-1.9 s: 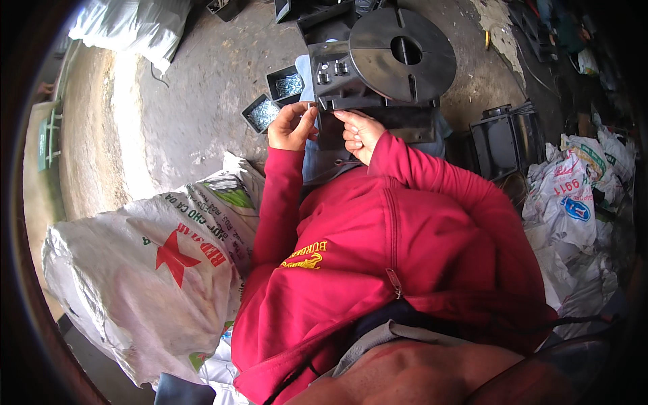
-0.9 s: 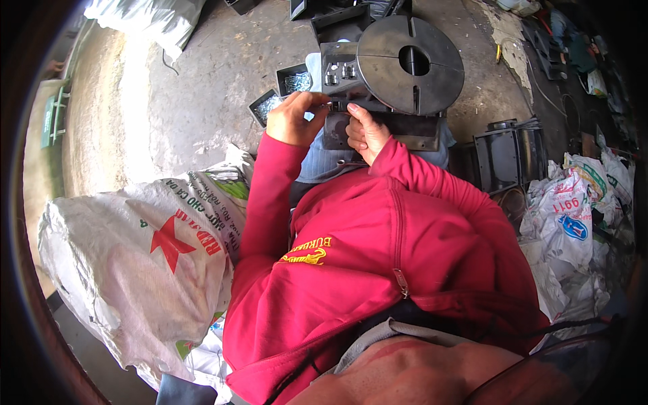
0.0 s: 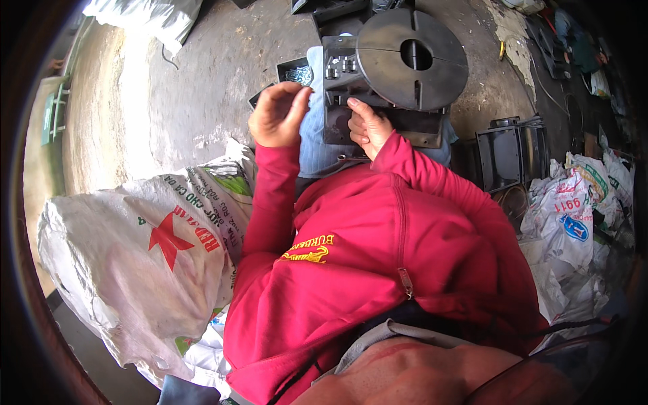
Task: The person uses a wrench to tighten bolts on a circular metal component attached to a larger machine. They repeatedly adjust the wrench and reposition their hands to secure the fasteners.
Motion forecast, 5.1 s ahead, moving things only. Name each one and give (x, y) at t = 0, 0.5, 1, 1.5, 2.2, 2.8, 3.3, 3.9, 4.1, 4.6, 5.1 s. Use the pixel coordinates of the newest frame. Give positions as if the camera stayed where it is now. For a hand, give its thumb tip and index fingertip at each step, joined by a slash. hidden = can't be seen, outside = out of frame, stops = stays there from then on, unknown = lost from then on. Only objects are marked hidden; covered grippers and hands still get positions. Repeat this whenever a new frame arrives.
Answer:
small metal nut: hidden (311, 106) (337, 98) hidden hidden hidden hidden hidden hidden hidden hidden
left hand: (309, 96)/(301, 89) (306, 108)/(301, 102) (333, 105)/(331, 100) (331, 103)/(332, 95) (326, 106)/(326, 96) (330, 105)/(324, 94) (327, 102)/(324, 93) (327, 102)/(322, 97) (326, 101)/(323, 96) (330, 104)/(327, 95) (333, 101)/(324, 97)
right hand: (352, 100)/(365, 117) (356, 98)/(372, 121) (351, 101)/(362, 117) (346, 105)/(350, 110) (343, 102)/(346, 109) (343, 103)/(340, 105) (344, 101)/(342, 105) (342, 102)/(337, 101) (344, 100)/(338, 100) (343, 100)/(344, 108) (343, 101)/(343, 106)

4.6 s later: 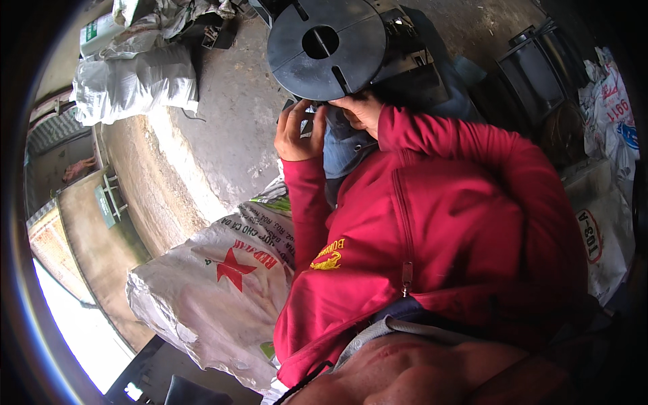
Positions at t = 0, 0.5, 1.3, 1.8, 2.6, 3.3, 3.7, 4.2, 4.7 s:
silver combination wrench: hidden hidden hidden (312, 123) (301, 133) (326, 107) (316, 101) (312, 105) (307, 100)
left hand: (319, 109)/(310, 104) (320, 106)/(309, 107) (340, 162)/(339, 156) (307, 153)/(299, 137) (306, 153)/(295, 141) (330, 108)/(318, 98) (327, 104)/(315, 101) stops
right hand: (330, 99)/(337, 104) (330, 99)/(335, 103) (335, 97)/(351, 103) stops

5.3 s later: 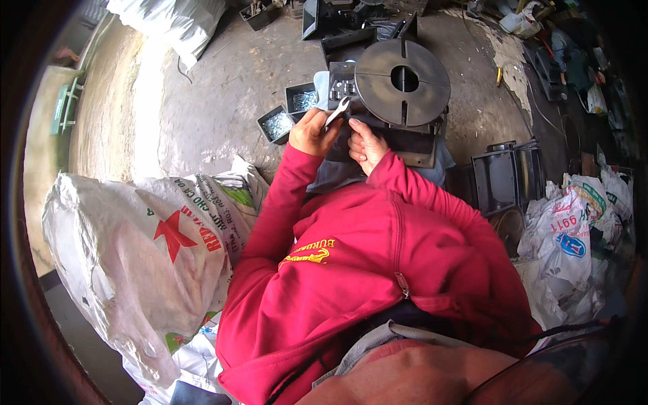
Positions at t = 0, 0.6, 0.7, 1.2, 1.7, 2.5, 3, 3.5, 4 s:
silver combination wrench: (335, 114) (324, 118) (324, 115) (323, 109) (328, 113) (345, 164) (360, 145) (304, 136) (357, 140)
left hand: (339, 123)/(333, 120) (337, 125)/(331, 117) (335, 124)/(329, 117) (334, 121)/(326, 119) (333, 123)/(333, 117) (342, 151)/(353, 156) (347, 128)/(361, 136) (314, 131)/(319, 142) (345, 122)/(357, 131)

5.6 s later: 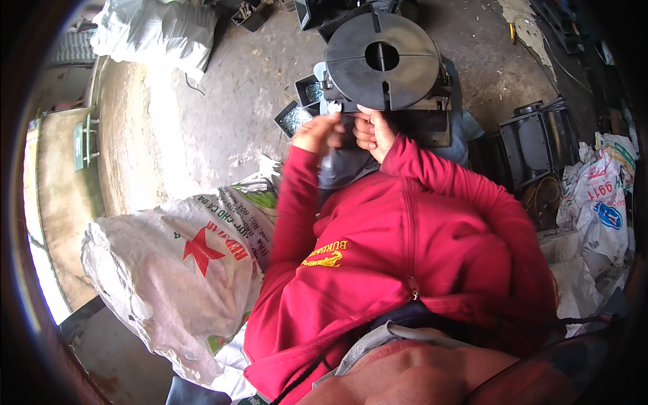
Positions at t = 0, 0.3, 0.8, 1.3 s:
silver combination wrench: (335, 137) (339, 144) (355, 140) (359, 130)
left hand: (334, 115)/(340, 128) (334, 119)/(343, 131) (339, 117)/(353, 128) (340, 108)/(353, 116)

